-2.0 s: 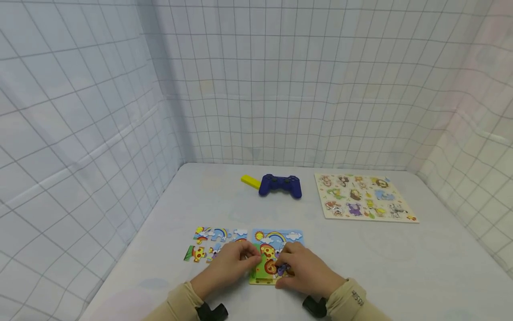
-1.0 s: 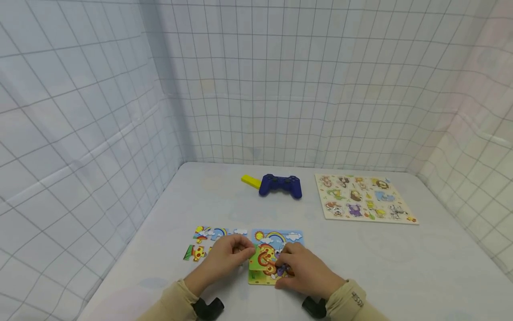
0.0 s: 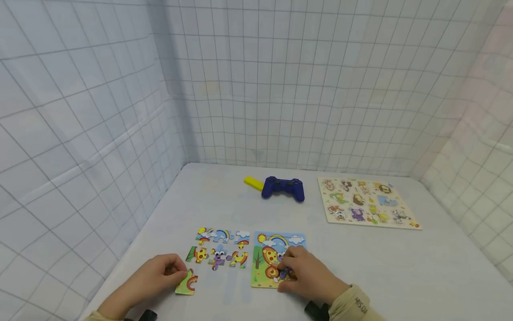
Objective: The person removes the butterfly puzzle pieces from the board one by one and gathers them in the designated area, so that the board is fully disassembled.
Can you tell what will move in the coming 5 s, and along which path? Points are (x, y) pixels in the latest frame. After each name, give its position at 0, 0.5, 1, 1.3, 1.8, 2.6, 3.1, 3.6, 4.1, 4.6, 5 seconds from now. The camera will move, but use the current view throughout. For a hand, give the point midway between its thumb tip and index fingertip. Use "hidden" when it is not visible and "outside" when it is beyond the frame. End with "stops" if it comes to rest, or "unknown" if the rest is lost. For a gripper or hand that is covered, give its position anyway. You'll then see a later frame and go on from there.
puzzle piece with purple butterfly body: (281, 275) (281, 275) (281, 275) (281, 275) (281, 275) (281, 274) (281, 274) (281, 273) (275, 263) (274, 261) (250, 258)
left hand: (179, 275) (181, 274) (267, 273) (268, 273) (267, 272) (268, 272) (268, 269) (269, 265) (263, 250) (260, 248) (236, 247)
right hand: (268, 279) (268, 279) (269, 279) (268, 278) (281, 275) (283, 280) stops

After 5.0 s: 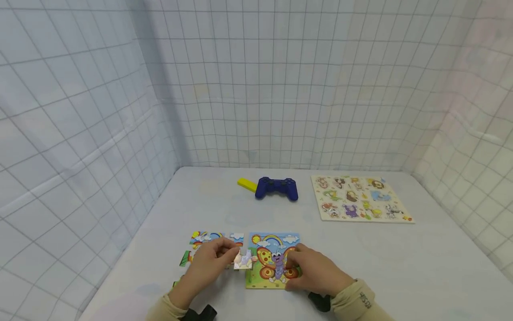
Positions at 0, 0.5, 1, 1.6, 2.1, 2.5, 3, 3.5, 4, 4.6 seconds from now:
puzzle piece with purple butterfly body: (244, 259) (207, 271) (207, 286) stops
left hand: (230, 249) (195, 261) (197, 276) (198, 276) (216, 266) (265, 266) (275, 271) (276, 269) (276, 267) (278, 265)
right hand: (278, 280) (278, 280) (277, 280) (278, 280) (277, 280) (276, 279) (278, 244) (282, 246) stops

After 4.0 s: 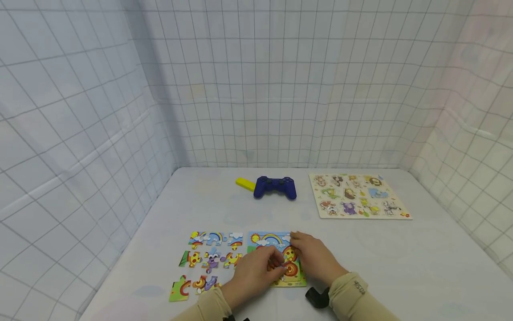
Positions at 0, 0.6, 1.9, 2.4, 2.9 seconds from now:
corner puzzle piece with round orange wing: (292, 270) (292, 270) (229, 277) (231, 284) (230, 284)
left hand: (277, 266) (279, 264) (219, 271) (221, 279) (219, 278)

